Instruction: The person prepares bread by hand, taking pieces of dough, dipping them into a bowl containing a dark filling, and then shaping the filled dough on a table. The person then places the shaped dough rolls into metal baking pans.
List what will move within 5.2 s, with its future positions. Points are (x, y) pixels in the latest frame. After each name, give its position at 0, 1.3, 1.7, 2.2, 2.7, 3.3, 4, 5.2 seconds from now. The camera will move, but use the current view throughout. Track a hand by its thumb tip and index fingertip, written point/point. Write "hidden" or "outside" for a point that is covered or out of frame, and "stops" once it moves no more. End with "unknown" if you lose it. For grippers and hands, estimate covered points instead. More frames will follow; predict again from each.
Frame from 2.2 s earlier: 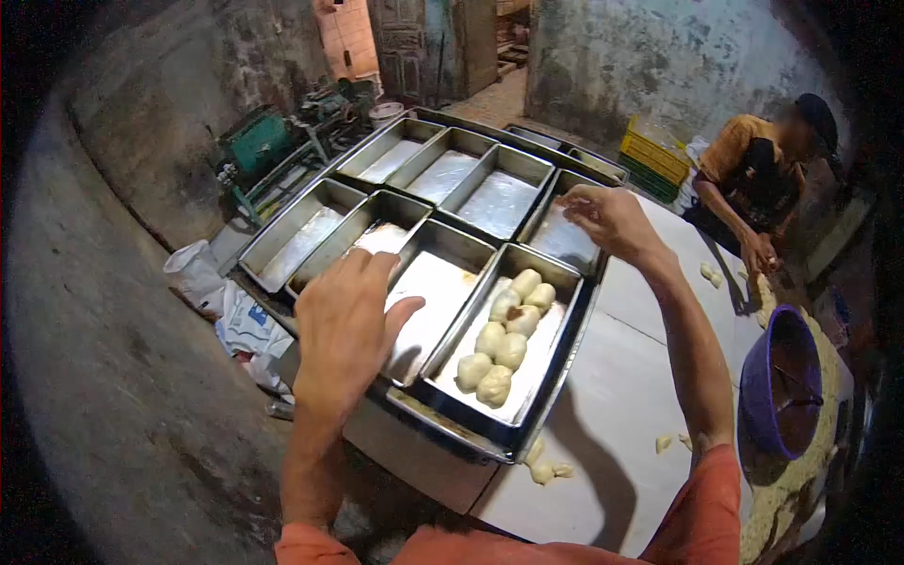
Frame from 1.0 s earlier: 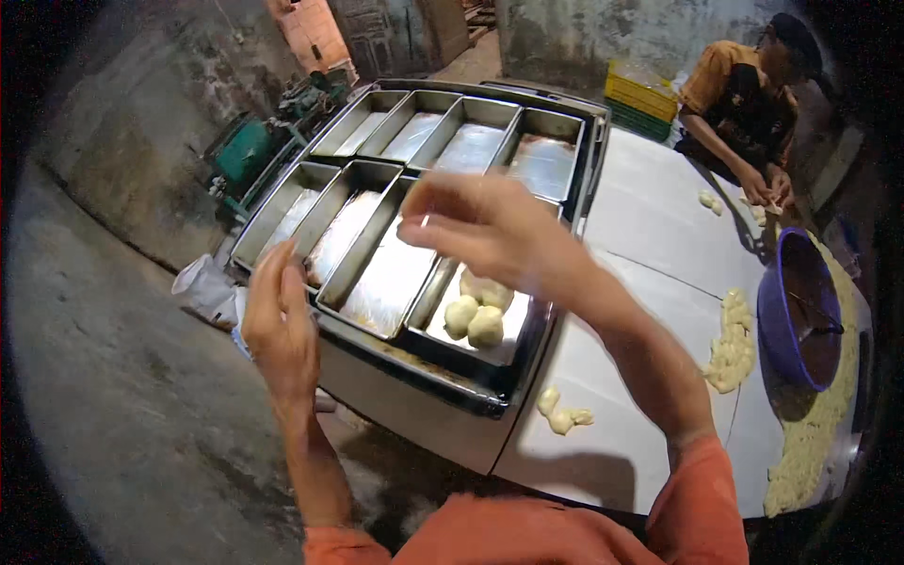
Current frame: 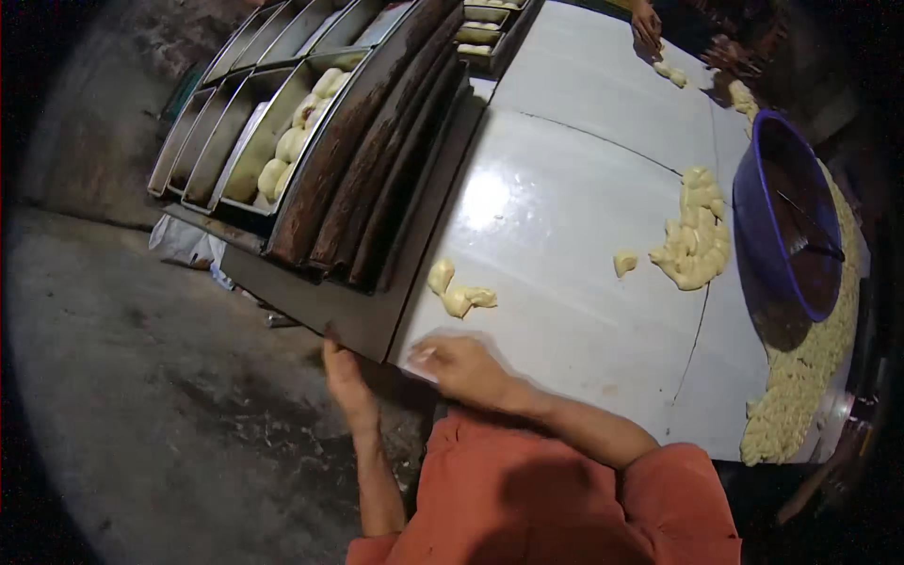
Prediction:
dough piece: (466, 299) (618, 296) (568, 308) (564, 307) (580, 286) (574, 291) (678, 291) (755, 250)
left hand: (344, 350)/(335, 328) (523, 306)/(504, 260) (556, 311)/(559, 301) (543, 318)/(543, 301) (498, 307)/(494, 263) (568, 288)/(570, 294) (694, 323)/(684, 265) (700, 287)/(699, 286)
right hand: (410, 367)/(412, 349) (651, 304)/(639, 270) (572, 312)/(573, 305) (549, 308)/(548, 301) (578, 282)/(585, 278) (576, 297)/(574, 289) (702, 278)/(694, 271) (772, 235)/(761, 231)

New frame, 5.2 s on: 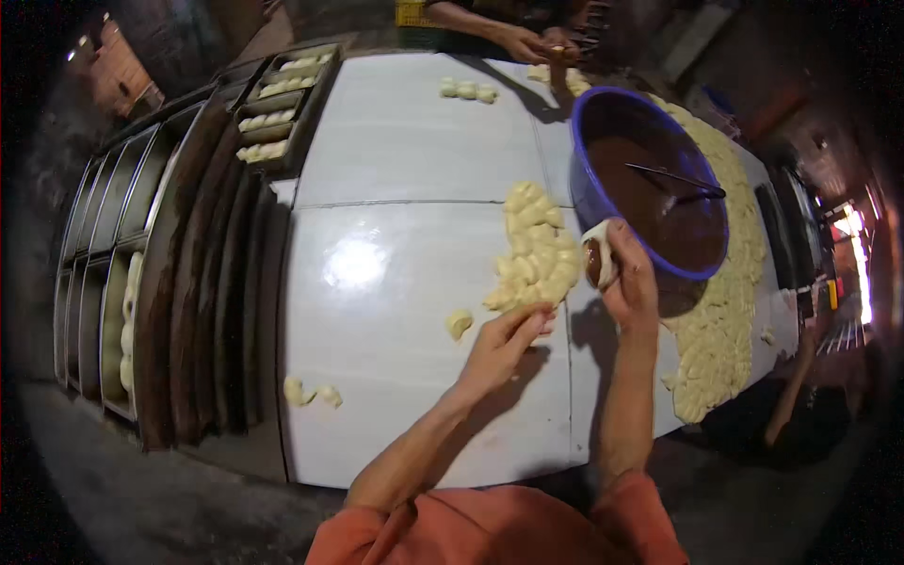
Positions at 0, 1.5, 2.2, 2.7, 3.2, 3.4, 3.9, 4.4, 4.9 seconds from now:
dough piece: (599, 254) (442, 353) (421, 383) (414, 400) stops
dough piece: (297, 390) (297, 390) (297, 390) (297, 390) (312, 382) (340, 364) (363, 365) (347, 398) (353, 391)
left hand: (543, 320)/(548, 312) (431, 349)/(445, 340) (417, 361)/(428, 360) (366, 396)/(353, 375) (315, 395)/(298, 365) (346, 409)/(296, 361) (339, 404)/(331, 388) (334, 406)/(330, 410) (341, 402)/(334, 376)
right hand: (616, 228)/(604, 227) (439, 345)/(448, 339) (433, 367)/(433, 360) (426, 401)/(427, 383) (312, 390)/(311, 372) (340, 364)/(335, 354) (351, 373)/(362, 368) (343, 398)/(339, 392) (340, 400)/(345, 393)

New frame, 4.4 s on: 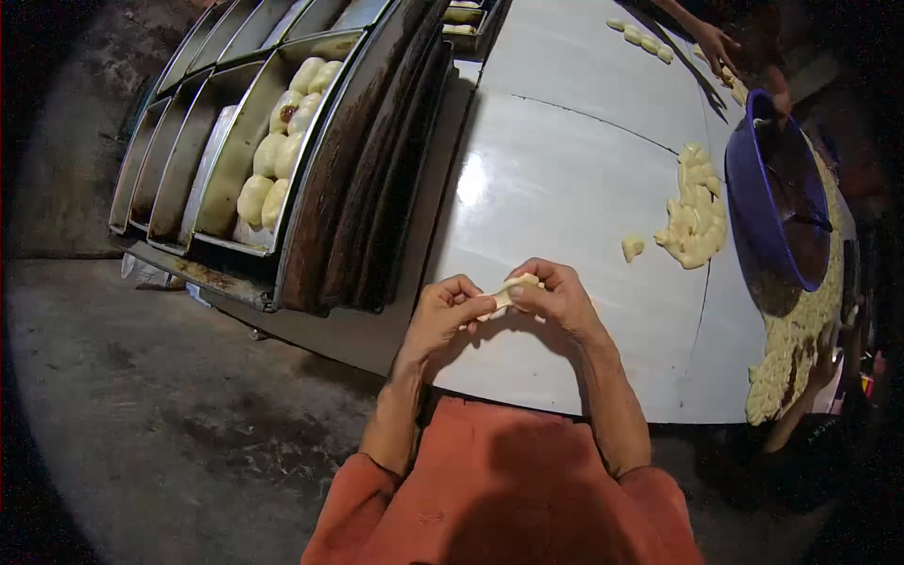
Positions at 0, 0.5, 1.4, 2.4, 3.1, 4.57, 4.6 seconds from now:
dough piece: (508, 292) (518, 287) (528, 286) (614, 268) (789, 222) (657, 228) (658, 230)
left hand: (492, 298)/(483, 302) (505, 295)/(500, 266) (510, 298)/(517, 273) (580, 252)/(573, 235) (656, 287)/(653, 263) (651, 232)/(647, 223) (653, 231)/(647, 221)
right hand: (514, 290)/(504, 283) (509, 292)/(507, 287) (517, 289)/(519, 286) (610, 269)/(612, 264) (795, 212)/(791, 211) (643, 249)/(648, 232) (643, 248)/(644, 234)

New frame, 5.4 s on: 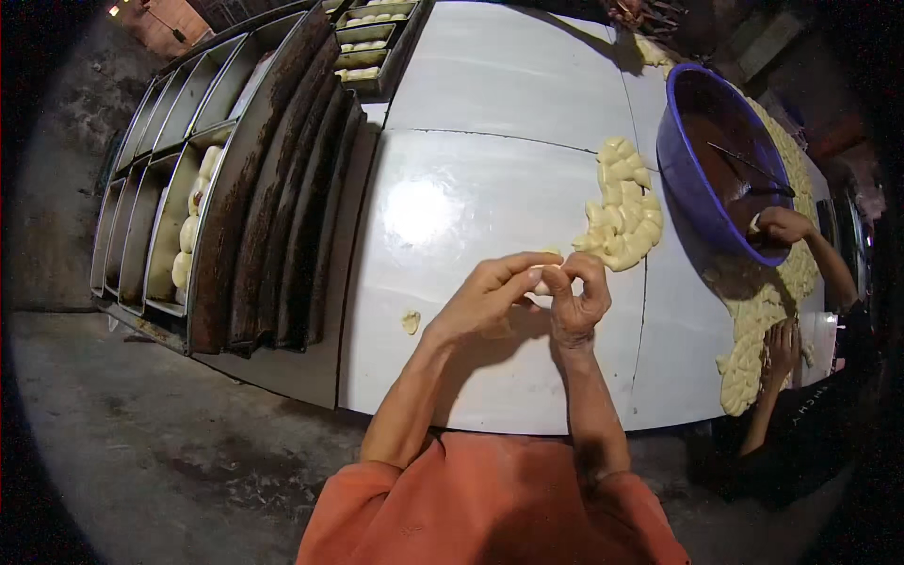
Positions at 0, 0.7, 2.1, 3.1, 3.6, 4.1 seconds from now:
dough piece: (547, 281) (493, 309) (500, 311) stops
dough piece: (551, 251) (551, 251) (442, 316) (494, 311) (527, 306) (629, 300)
left hand: (542, 274)/(553, 268) (480, 293)/(465, 265) (438, 325)/(416, 278) (445, 337)/(393, 274) (499, 291)/(505, 280) (656, 324)/(634, 256)
right hand: (545, 269)/(563, 265) (514, 306)/(510, 297) (425, 317)/(423, 315) (492, 305)/(502, 273) (534, 310)/(534, 298) (672, 277)/(662, 266)

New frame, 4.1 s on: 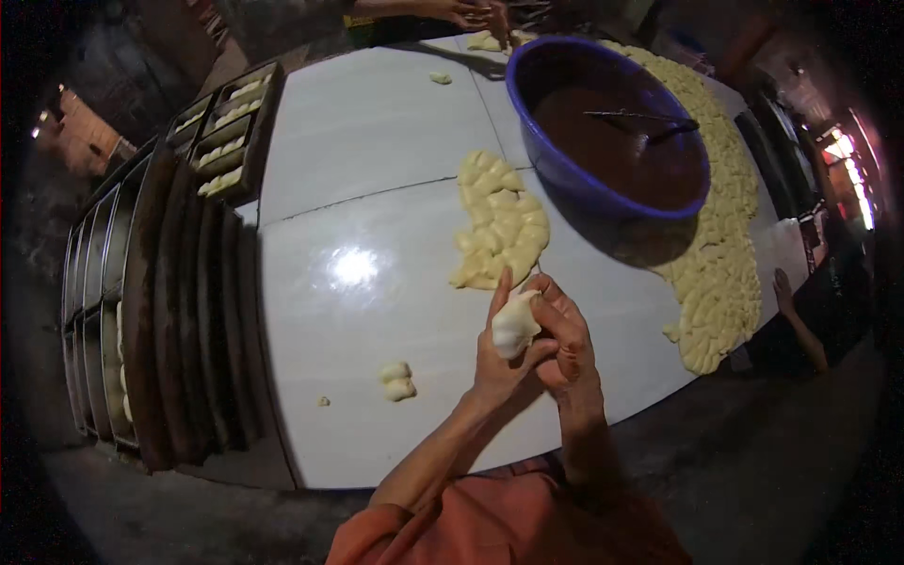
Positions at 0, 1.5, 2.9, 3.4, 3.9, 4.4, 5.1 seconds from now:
dough piece: (514, 325) (495, 280) (440, 354) (422, 377) stops
left hand: (553, 341)/(513, 275) (470, 283)/(475, 281) (425, 345)/(433, 336) (404, 391)/(406, 357) (495, 370)/(488, 325) (696, 348)/(685, 313) (688, 335)/(675, 324)
right hand: (545, 291)/(535, 281) (500, 299)/(509, 258) (440, 363)/(437, 337) (431, 388)/(423, 371) (578, 361)/(584, 353) (699, 362)/(715, 366) (700, 340)/(691, 331)

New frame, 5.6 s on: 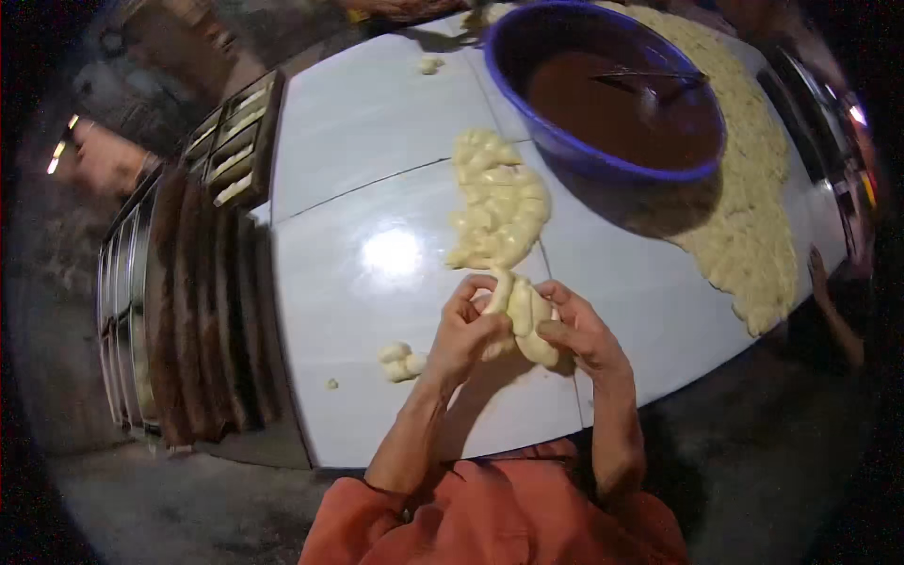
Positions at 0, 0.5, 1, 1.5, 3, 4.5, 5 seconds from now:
clump of dough pieces: (523, 318) (355, 272) (337, 282) stops
dough piece: hidden hidden (419, 212) (396, 197) (415, 293) (583, 123) (484, 224)
left hand: (507, 320)/(502, 289) (314, 307)/(283, 299) (382, 263)/(372, 244) (387, 260)/(350, 221) (395, 293)/(394, 274) (431, 308)/(435, 295) (457, 249)/(485, 233)
right hand: (537, 332)/(518, 291) (382, 255)/(393, 215) (418, 226)/(424, 193) (406, 186)/(390, 171) (417, 299)/(416, 280) (575, 131)/(578, 133) (475, 175)/(473, 177)

